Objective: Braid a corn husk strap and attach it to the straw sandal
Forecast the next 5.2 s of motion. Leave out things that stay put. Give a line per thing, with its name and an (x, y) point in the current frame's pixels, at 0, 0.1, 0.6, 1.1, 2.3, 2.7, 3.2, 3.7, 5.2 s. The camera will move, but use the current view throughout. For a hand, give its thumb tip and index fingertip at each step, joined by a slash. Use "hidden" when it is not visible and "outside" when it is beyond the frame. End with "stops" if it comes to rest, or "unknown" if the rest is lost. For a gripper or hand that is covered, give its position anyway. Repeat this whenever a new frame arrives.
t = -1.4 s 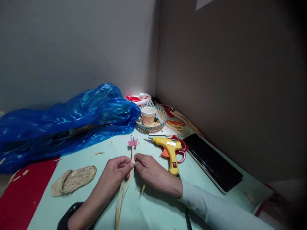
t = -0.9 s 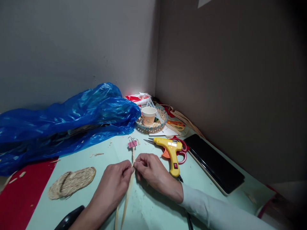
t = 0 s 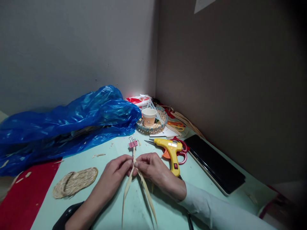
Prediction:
braided corn husk strap: (134, 168) (135, 168) (135, 169) (134, 168) (135, 178) (134, 169) (135, 173) (136, 172) (135, 175)
left hand: (133, 159)/(133, 168) (137, 160)/(137, 169) (137, 166)/(133, 177) (139, 166)/(138, 172) (135, 171)/(133, 183) (140, 189)/(146, 184) (137, 164)/(137, 174) (139, 166)/(136, 175) (137, 175)/(134, 187)
right hand: (135, 163)/(132, 175) (136, 163)/(133, 174) (140, 169)/(142, 175) (137, 186)/(132, 183) (140, 168)/(138, 176) (132, 166)/(140, 176) (139, 167)/(136, 177) (143, 170)/(142, 174) (138, 168)/(140, 182)

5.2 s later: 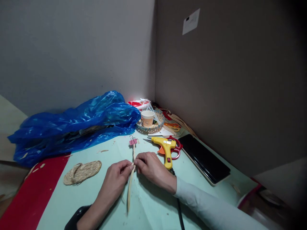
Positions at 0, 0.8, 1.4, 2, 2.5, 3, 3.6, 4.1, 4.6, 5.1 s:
left hand: (135, 166)/(132, 176) (137, 173)/(138, 181) (138, 162)/(136, 170) (137, 162)/(134, 171) (137, 162)/(135, 172) (137, 161)/(137, 167) (138, 165)/(138, 168) (139, 164)/(139, 168) (138, 163)/(138, 167) (138, 168)/(138, 170)
right hand: (137, 161)/(138, 172) (136, 163)/(135, 173) (139, 164)/(138, 175) (142, 170)/(141, 175) (136, 180)/(133, 179) (139, 160)/(139, 166) (135, 156)/(135, 161) (137, 152)/(135, 157) (138, 166)/(135, 165) (135, 164)/(133, 168)

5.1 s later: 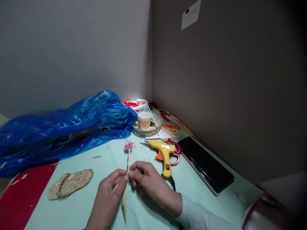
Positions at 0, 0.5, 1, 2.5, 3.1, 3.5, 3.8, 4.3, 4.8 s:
left hand: (133, 178)/(133, 180) (129, 188)/(134, 185) (129, 185)/(131, 195) (132, 177)/(129, 187) (133, 182)/(132, 194) (136, 197)/(141, 204) (132, 190)/(134, 199) (135, 177)/(132, 183) (134, 183)/(126, 193)
right hand: (130, 173)/(127, 178) (134, 176)/(132, 181) (132, 177)/(132, 180) (130, 192)/(129, 194) (135, 175)/(134, 184) (135, 178)/(131, 190) (134, 179)/(131, 187) (136, 181)/(134, 188) (133, 198)/(131, 198)

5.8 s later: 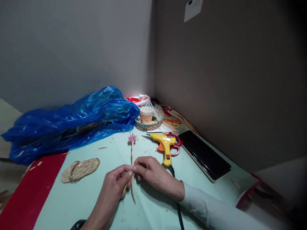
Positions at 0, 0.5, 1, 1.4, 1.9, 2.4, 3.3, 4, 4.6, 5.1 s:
left hand: (136, 169)/(135, 176) (134, 175)/(136, 184) (134, 175)/(137, 176) (139, 167)/(137, 175) (138, 169)/(132, 177) (135, 171)/(134, 179) (135, 174)/(132, 189) (133, 168)/(134, 174) (139, 173)/(133, 179) (139, 173)/(134, 180)
right hand: (134, 167)/(136, 177) (137, 168)/(136, 179) (135, 168)/(134, 175) (137, 169)/(134, 178) (138, 171)/(141, 178) (135, 185)/(132, 182) (139, 169)/(138, 176) (137, 170)/(136, 178) (141, 173)/(140, 179) (138, 179)/(140, 186)

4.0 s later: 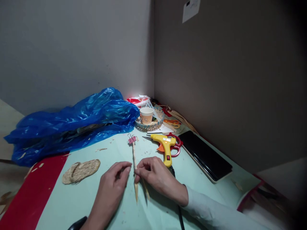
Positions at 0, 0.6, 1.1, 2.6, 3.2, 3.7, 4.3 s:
left hand: (133, 169)/(135, 175) (139, 174)/(134, 180) (139, 174)/(135, 181) unknown
right hand: (137, 171)/(136, 179) (142, 174)/(141, 181) (139, 180)/(140, 187) (139, 173)/(138, 181) (138, 176)/(137, 181) (140, 172)/(137, 180) (142, 176)/(142, 182)

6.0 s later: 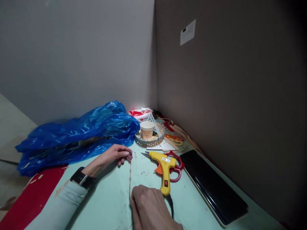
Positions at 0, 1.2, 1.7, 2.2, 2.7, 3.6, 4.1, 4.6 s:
braided corn husk strap: (130, 181) (132, 189) (123, 194) (116, 203) outside outside outside (125, 226)
pink binder clip: (130, 156) hidden hidden (111, 163) stops
left hand: (132, 153)/(134, 153) (109, 142)/(110, 138) (117, 149)/(116, 142) (121, 207)/(123, 210) (99, 209)/(106, 220) (74, 181)/(79, 180) outside (125, 219)/outside
right hand: (139, 208)/(135, 208) (134, 206)/(143, 212) (130, 220)/(142, 219) (126, 224)/outside outside outside outside (127, 226)/outside

